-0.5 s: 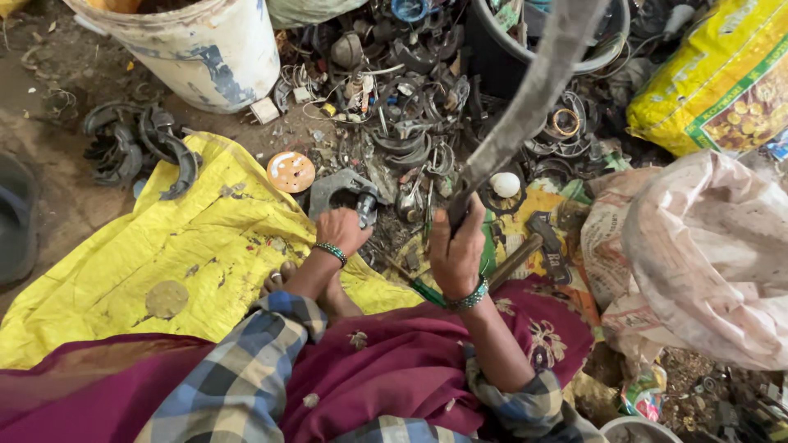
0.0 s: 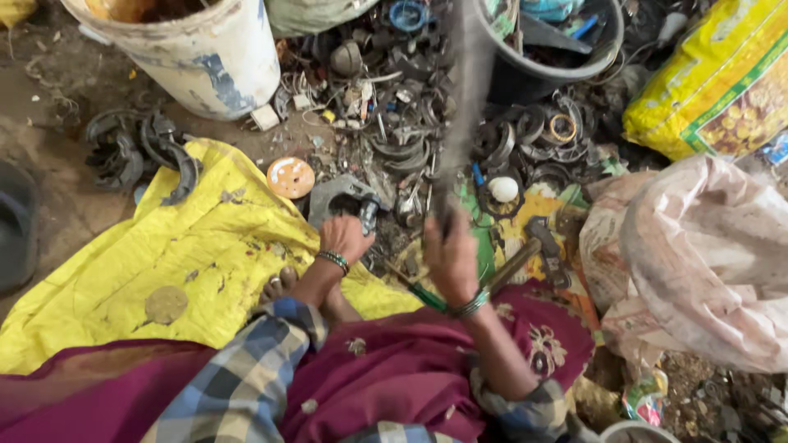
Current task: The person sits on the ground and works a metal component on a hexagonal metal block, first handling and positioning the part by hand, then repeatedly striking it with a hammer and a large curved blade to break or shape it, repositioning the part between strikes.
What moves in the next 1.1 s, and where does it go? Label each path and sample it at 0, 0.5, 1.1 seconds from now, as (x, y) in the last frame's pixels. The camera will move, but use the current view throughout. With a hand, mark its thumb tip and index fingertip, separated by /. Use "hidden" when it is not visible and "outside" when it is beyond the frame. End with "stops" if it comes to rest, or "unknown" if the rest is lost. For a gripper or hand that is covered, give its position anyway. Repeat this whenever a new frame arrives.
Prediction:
large curved blade: (461, 117) (406, 152) (376, 194)
small metal component: (368, 215) (377, 197) (364, 210)
right hand: (434, 224)/(444, 209) (399, 257)/(417, 244) (390, 253)/(403, 242)

